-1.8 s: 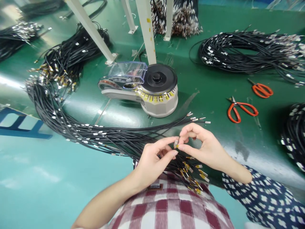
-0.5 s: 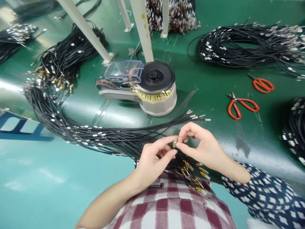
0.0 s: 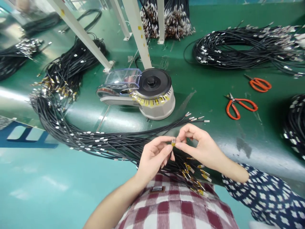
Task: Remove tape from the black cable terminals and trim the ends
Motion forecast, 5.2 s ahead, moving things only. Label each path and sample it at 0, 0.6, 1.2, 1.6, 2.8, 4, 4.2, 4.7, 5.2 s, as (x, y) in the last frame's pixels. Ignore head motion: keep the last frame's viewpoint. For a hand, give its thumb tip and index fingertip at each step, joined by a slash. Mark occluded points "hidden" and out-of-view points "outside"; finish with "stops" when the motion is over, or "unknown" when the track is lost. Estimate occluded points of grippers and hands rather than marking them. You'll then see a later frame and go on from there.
black cable with metal connector: (173, 142) (173, 143) (172, 145) (171, 144) (176, 149) hidden hidden hidden hidden
black cable with metal connector: hidden hidden hidden hidden hidden (182, 141) (175, 145) (173, 144) (172, 143)
left hand: (174, 146)/(174, 141) (175, 147)/(169, 150) (175, 146)/(171, 151) (175, 148)/(170, 151) (182, 152)/(179, 156) (184, 145)/(183, 145) (179, 145)/(179, 149) (177, 145)/(178, 150) (175, 146)/(174, 147)
right hand: (176, 143)/(181, 141) (176, 141)/(186, 137) (172, 140)/(184, 135) (172, 142)/(186, 137) (176, 145)/(177, 149) (181, 135)/(185, 141) (174, 138)/(177, 143) (165, 90)/(168, 103) (172, 102)/(173, 107)

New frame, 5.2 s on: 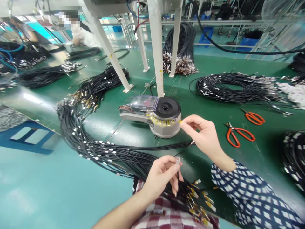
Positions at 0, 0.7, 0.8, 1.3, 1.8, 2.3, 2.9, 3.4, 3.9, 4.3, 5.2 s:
black cable with metal connector: (178, 162) (179, 164) (179, 164) (179, 164) (179, 164) (179, 164) (178, 162) (177, 163) (176, 160) (176, 162) (188, 176)
small yellow tape piece: (181, 123) (179, 165) (179, 165) (179, 166) (179, 167) (179, 166) (179, 164) (177, 165) (176, 162) (176, 164) hidden
left hand: (181, 164)/(179, 166) (181, 169)/(180, 159) (181, 169)/(180, 160) (182, 170)/(180, 160) (182, 170)/(180, 160) (181, 167)/(180, 161) (179, 163)/(176, 163) (181, 167)/(175, 170) (178, 164)/(175, 168) (179, 167)/(173, 170) (193, 179)/(190, 183)
right hand: (181, 125)/(182, 130) (181, 164)/(187, 170) (181, 164)/(187, 170) (182, 166)/(187, 171) (182, 165)/(187, 170) (183, 166)/(187, 172) (183, 164)/(185, 169) (180, 163)/(181, 167) (176, 160)/(178, 164) (176, 163)/(177, 165) (189, 168)/(188, 169)

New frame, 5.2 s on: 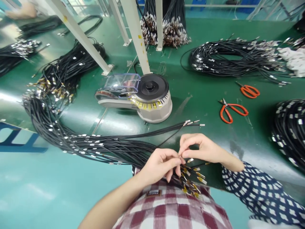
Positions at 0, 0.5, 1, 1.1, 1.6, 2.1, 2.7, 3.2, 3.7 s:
orange-handled pliers: (231, 110) (231, 110) (231, 110) (228, 111) (227, 115) (232, 144) (229, 167) (227, 167) (224, 169)
black cable with metal connector: hidden (189, 123) (185, 143) (187, 143) (196, 153) (195, 154) (195, 157) (193, 161) (194, 163)
left hand: (185, 160)/(183, 164) (197, 181)/(195, 175) (187, 147)/(186, 148) (188, 147)/(188, 148) (196, 156)/(199, 155) (192, 154)/(195, 155) (192, 157)/(195, 159) (191, 161)/(194, 162) (190, 162)/(193, 164)
right hand: (181, 150)/(180, 151) (189, 123)/(188, 124) (192, 132)/(190, 132) (217, 113)/(215, 110) (229, 117)/(226, 110) (239, 141)/(224, 148) (220, 177)/(225, 167) (217, 166)/(230, 169) (216, 172)/(235, 173)

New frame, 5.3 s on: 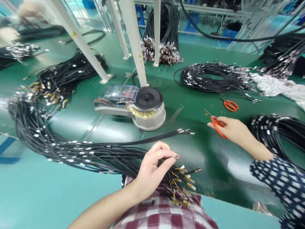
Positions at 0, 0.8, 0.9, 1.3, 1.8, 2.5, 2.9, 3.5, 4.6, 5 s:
orange-handled pliers: (216, 124) (210, 124) stops
black cable with metal connector: (176, 156) (158, 153) (157, 152) (155, 153) (161, 152) (163, 154) (163, 153) (162, 152) (160, 150) (160, 149)
small yellow tape piece: hidden (154, 114) (153, 114) (154, 119) (164, 154) (163, 157) (163, 155) (162, 155) (160, 151) (160, 150)
left hand: (173, 158)/(178, 158) (161, 154)/(160, 161) (159, 153)/(161, 160) (158, 154)/(160, 160) (164, 157)/(163, 150) (166, 159)/(165, 150) (164, 156)/(164, 150) (167, 159)/(159, 158) (161, 151)/(159, 157) (163, 154)/(158, 156)
right hand: (209, 126)/(217, 130) (156, 114)/(157, 117) (152, 112)/(155, 116) (152, 118)/(156, 122) (163, 155)/(169, 160) (164, 155)/(169, 161) (164, 155)/(169, 160) (165, 155)/(167, 159) (160, 151)/(162, 152) (160, 150)/(162, 154)

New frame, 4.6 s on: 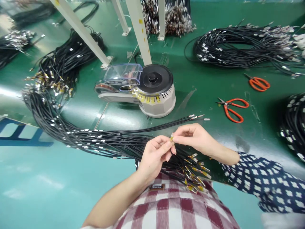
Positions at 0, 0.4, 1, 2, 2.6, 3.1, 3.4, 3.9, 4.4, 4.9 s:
orange-handled pliers: (232, 107) (232, 107) (232, 107) (232, 107) (232, 107) (239, 118) (237, 147) (230, 159) (229, 165) (229, 166)
black cable with metal connector: hidden hidden hidden (195, 117) (192, 132) (197, 144) (199, 149) (197, 155) (197, 159) (197, 161)
left hand: (174, 140)/(171, 146) (176, 143)/(169, 145) (173, 143)/(171, 149) (206, 184)/(200, 164) (188, 138)/(191, 137) (196, 146)/(199, 144) (195, 149)/(196, 150) (194, 155)/(196, 156) (194, 157)/(197, 159) (194, 159)/(197, 161)
right hand: (172, 140)/(174, 140) (172, 139)/(175, 143) (168, 141)/(171, 142) (196, 115)/(197, 117) (205, 120)/(201, 118) (240, 118)/(235, 116) (226, 154)/(220, 141) (220, 159)/(236, 163) (219, 167)/(240, 169) (216, 170)/(238, 170)

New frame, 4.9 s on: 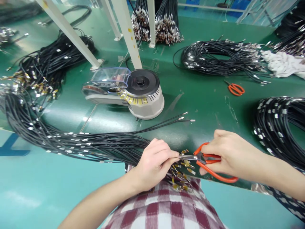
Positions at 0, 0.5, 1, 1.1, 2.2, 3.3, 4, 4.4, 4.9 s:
orange-handled pliers: (208, 160) (207, 160) (204, 160) (204, 160) (199, 102) stops
black cable with metal connector: (180, 157) (180, 157) (179, 158) (179, 159) (159, 147) (154, 143) stops
left hand: (178, 155)/(180, 157) (177, 156)/(179, 157) (176, 157)/(178, 158) (176, 157)/(178, 158) (161, 150)/(161, 154) (157, 146)/(158, 141) (158, 148)/(161, 139) (159, 148)/(161, 139) (155, 144)/(160, 138)
right hand: (198, 165)/(216, 164) (196, 165)/(217, 163) (194, 168)/(212, 162) (194, 171)/(212, 163) (181, 106)/(179, 105) (159, 144)/(164, 149) (159, 146)/(164, 149) (159, 144)/(165, 148) (159, 142)/(164, 147)

